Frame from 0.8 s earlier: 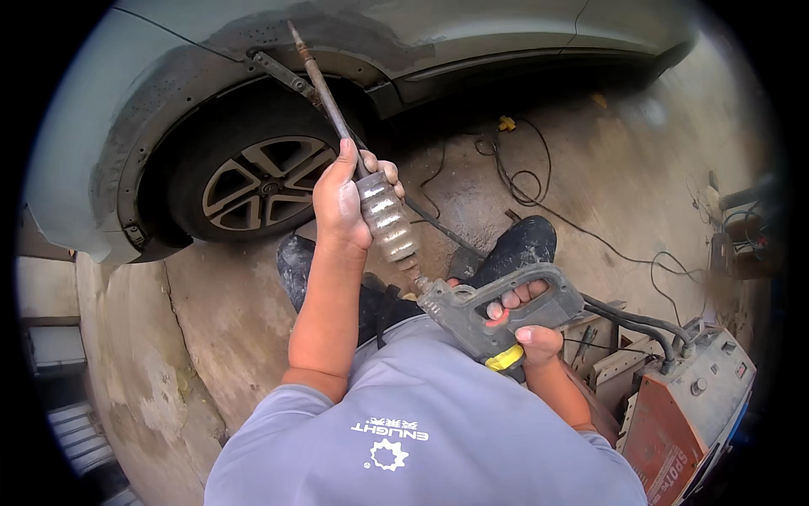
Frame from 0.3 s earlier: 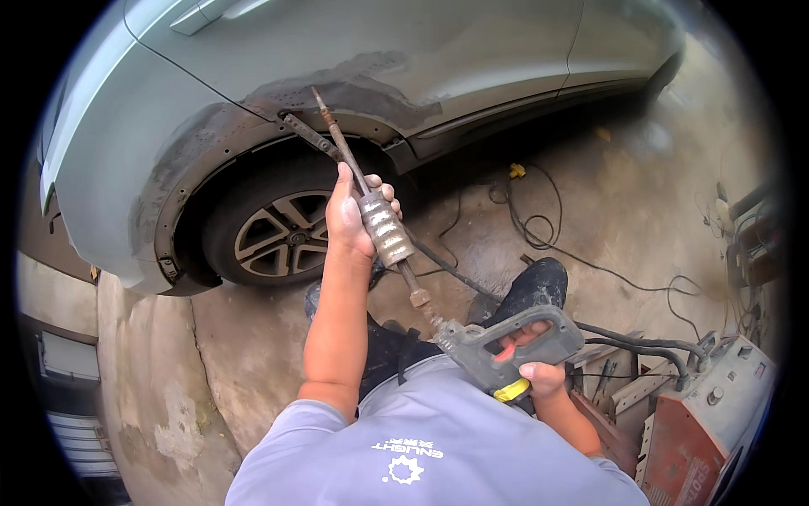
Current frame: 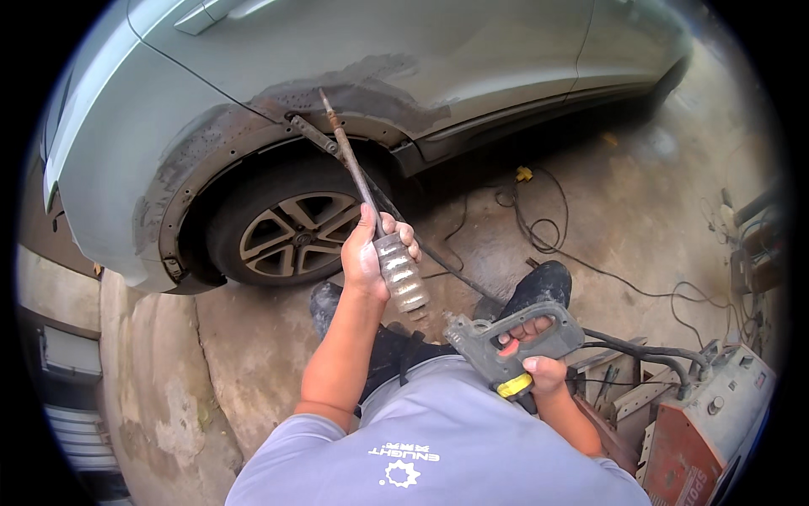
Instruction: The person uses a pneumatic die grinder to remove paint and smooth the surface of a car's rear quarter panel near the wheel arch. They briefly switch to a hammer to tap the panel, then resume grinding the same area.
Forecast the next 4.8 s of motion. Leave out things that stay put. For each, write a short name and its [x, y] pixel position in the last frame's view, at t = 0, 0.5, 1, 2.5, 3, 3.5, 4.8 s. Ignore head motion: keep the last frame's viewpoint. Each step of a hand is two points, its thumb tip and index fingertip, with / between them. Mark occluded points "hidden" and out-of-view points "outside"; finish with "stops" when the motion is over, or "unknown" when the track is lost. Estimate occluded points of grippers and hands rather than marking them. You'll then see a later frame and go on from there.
left hand: [362, 205]/[385, 229] [373, 207]/[390, 233] [371, 202]/[389, 227] [375, 194]/[399, 214] [363, 209]/[381, 234] [375, 204]/[394, 230] [378, 201]/[401, 222]

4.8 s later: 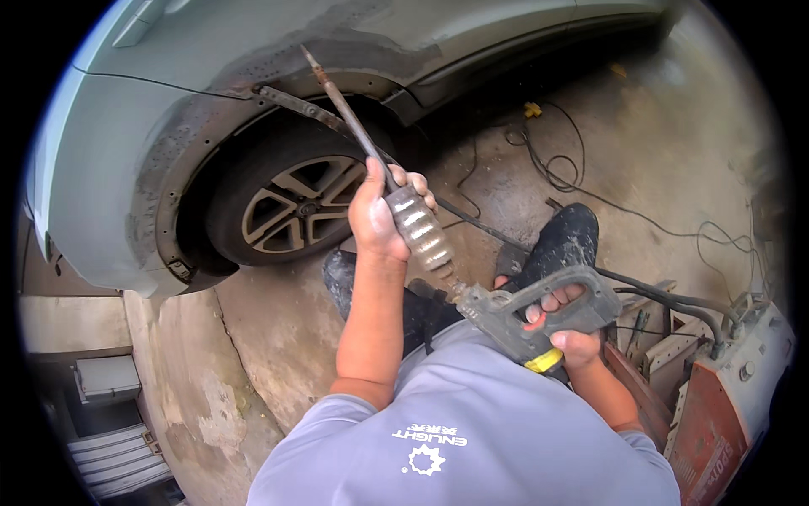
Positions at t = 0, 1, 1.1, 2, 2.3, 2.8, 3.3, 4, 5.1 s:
dent puller gun with slide hammer: [423, 238] [410, 210] [410, 208] [417, 231] [408, 239] [415, 236] [426, 241] [442, 224] [417, 231]
left hand: [367, 160]/[397, 180] [328, 117]/[366, 129] [329, 117]/[365, 129] [363, 161]/[390, 187] [363, 168]/[389, 193] [370, 164]/[397, 190] [371, 159]/[398, 183] [377, 148]/[409, 169] [371, 166]/[398, 191]
right hand: [561, 342]/[554, 284] [569, 337]/[572, 280] [571, 337]/[575, 278] [567, 336]/[575, 286] [564, 334]/[568, 282] [563, 332]/[565, 290] [561, 338]/[557, 293] [564, 349]/[573, 284] [565, 334]/[561, 277]

